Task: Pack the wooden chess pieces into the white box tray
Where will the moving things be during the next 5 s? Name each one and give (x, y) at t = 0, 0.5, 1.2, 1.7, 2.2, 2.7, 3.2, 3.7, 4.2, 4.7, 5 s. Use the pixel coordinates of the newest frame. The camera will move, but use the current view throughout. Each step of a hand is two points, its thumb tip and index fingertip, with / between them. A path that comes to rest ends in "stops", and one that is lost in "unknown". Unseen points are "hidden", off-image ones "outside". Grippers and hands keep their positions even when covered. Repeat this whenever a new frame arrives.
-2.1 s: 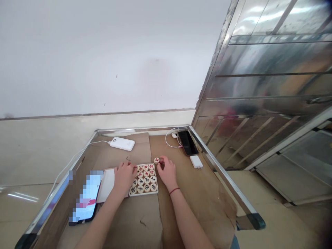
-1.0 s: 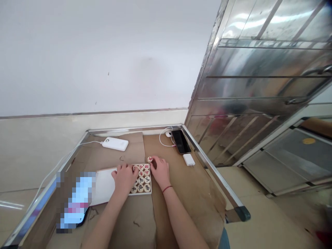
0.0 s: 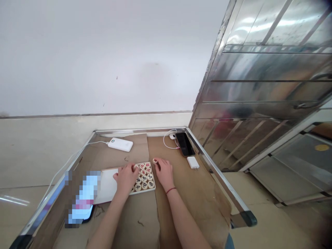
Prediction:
round wooden chess piece with red character: (137, 168) (140, 166) (160, 161) stops
round wooden chess piece with red character: (143, 167) (143, 167) (143, 167) (143, 167) (143, 167) (143, 167) (142, 166) (142, 164) (144, 171) (158, 164) (164, 162)
left hand: (135, 167)/(135, 168) (141, 167)/(141, 165) (132, 184)/(134, 179) (131, 185)/(135, 185) (132, 185)/(136, 184) (142, 186)/(138, 174) (143, 165)/(140, 170) (143, 165)/(142, 162) (146, 173)/(145, 168) (143, 177)/(144, 169) (131, 184)/(135, 181)
right hand: (158, 164)/(154, 160) (154, 169)/(151, 159) (162, 164)/(161, 158) (160, 163)/(159, 161) (160, 165)/(159, 161) (154, 169)/(152, 168) (152, 171)/(149, 170) (155, 170)/(152, 165) (149, 176)/(144, 168) (160, 167)/(159, 160) (165, 165)/(164, 159)

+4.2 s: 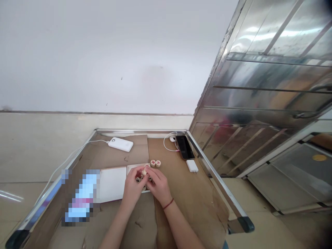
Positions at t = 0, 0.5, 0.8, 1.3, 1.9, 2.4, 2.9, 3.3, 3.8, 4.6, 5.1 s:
round wooden chess piece with red character: (144, 172) (158, 165) (163, 164) stops
round wooden chess piece with red character: (147, 166) (147, 166) (147, 166) (147, 166) (147, 166) (147, 166) (148, 166) (150, 165) (172, 165) (165, 166) hidden
round wooden chess piece with red character: hidden hidden hidden hidden hidden hidden hidden hidden hidden (141, 178) (168, 164)
left hand: (146, 174)/(145, 168) (142, 178)/(143, 170) (130, 184)/(135, 181) (131, 184)/(134, 182) (130, 184)/(134, 183) (133, 181)/(137, 178) (147, 165)/(145, 170) (150, 165)/(149, 163) (137, 183)/(140, 178) (140, 186)/(140, 174) (137, 183)/(137, 172)
right hand: (149, 177)/(144, 169) (160, 169)/(159, 162) (165, 167)/(163, 161) (163, 166)/(163, 164) (164, 166)/(164, 164) (160, 168)/(158, 166) (154, 175)/(151, 174) (154, 174)/(153, 165) (171, 165)/(172, 162) (145, 180)/(143, 177) (168, 167)/(167, 164)

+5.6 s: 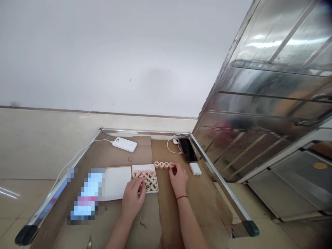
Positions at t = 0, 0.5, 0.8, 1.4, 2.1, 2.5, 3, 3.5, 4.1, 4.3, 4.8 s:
round wooden chess piece with red character: hidden hidden (136, 174) (135, 173) (136, 170) (148, 180) (155, 177) (166, 169) (161, 172) stops
left hand: (143, 184)/(147, 179) (143, 180)/(145, 176) (135, 171)/(136, 170) (136, 174)/(136, 176) (137, 171)/(137, 168) (153, 182)/(152, 179) (150, 179)/(150, 172) (147, 173)/(147, 169) (150, 175)/(148, 174) (149, 175)/(148, 173) (148, 171)/(151, 166)
right hand: (172, 169)/(172, 167) (165, 172)/(163, 169) (158, 175)/(153, 174) (157, 177)/(154, 174) (158, 176)/(157, 170) (152, 185)/(148, 174) (156, 180)/(153, 172) (165, 172)/(163, 166) (161, 176)/(159, 173) (162, 175)/(157, 171) (164, 171)/(162, 170)

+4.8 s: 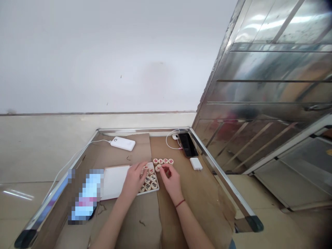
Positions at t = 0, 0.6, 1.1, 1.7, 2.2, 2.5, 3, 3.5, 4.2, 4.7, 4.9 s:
round wooden chess piece with red character: hidden hidden hidden hidden hidden (140, 173) (146, 177) (165, 168) (163, 168) stops
left hand: (146, 169)/(149, 164) (145, 169)/(147, 171) (137, 168)/(142, 166) (138, 171)/(141, 172) (141, 172)/(141, 175) (140, 173)/(142, 174) (147, 178)/(150, 172) (130, 179)/(133, 177) (130, 182)/(133, 180) stops
right hand: (162, 168)/(161, 168) (162, 170)/(159, 166) (162, 173)/(157, 167) (161, 173)/(156, 168) (160, 173)/(158, 169) (160, 171)/(158, 170) (151, 182)/(144, 175) (166, 170)/(164, 165) (163, 170)/(163, 167) (163, 171)/(164, 169) (163, 170)/(163, 171)

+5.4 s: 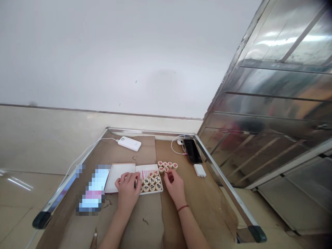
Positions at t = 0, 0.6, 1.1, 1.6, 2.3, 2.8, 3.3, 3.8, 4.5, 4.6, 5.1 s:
round wooden chess piece with red character: (151, 175) (152, 173) (157, 174) (178, 173) (171, 172) (171, 172) hidden hidden hidden hidden hidden
round wooden chess piece with red character: hidden hidden hidden (141, 176) (147, 183) (175, 171) (172, 171) stops
left hand: (137, 178)/(140, 175) (152, 173)/(151, 175) (157, 174)/(159, 171) (142, 177)/(143, 173) (144, 187)/(147, 178) (142, 183)/(142, 175) (141, 183)/(142, 176) (141, 183)/(143, 178) (153, 171)/(153, 170) (155, 172)/(153, 173) (158, 174)/(158, 171)
right hand: (165, 174)/(165, 175) (157, 181)/(156, 171) (159, 181)/(158, 173) (176, 173)/(176, 171) (148, 188)/(148, 181) (174, 172)/(175, 171) (172, 174)/(173, 172) (172, 173)/(173, 174) (158, 185)/(159, 173) stops

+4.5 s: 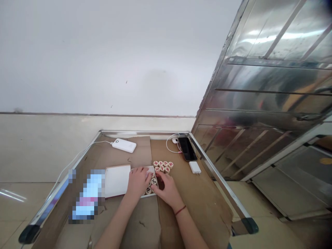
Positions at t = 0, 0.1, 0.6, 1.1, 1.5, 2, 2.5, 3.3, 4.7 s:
round wooden chess piece with red character: (152, 175) (152, 174) (153, 174) (158, 176) (174, 171) (171, 171) (171, 171) hidden hidden
round wooden chess piece with red character: hidden hidden hidden hidden (129, 179) (141, 184) (177, 169) (172, 170) (172, 170)
left hand: (148, 172)/(148, 170) (150, 173)/(149, 174) (153, 174)/(153, 172) (152, 174)/(153, 169) (131, 179)/(131, 174) (141, 186)/(141, 179) (141, 184)/(143, 178) (140, 184)/(142, 180) (136, 184)/(136, 185)
right hand: (153, 185)/(154, 173) (153, 187)/(154, 175) (154, 184)/(154, 173) (158, 179)/(158, 172) (174, 173)/(175, 170) (147, 188)/(146, 180) (176, 168)/(177, 166) (172, 173)/(173, 171) (154, 178)/(151, 178)

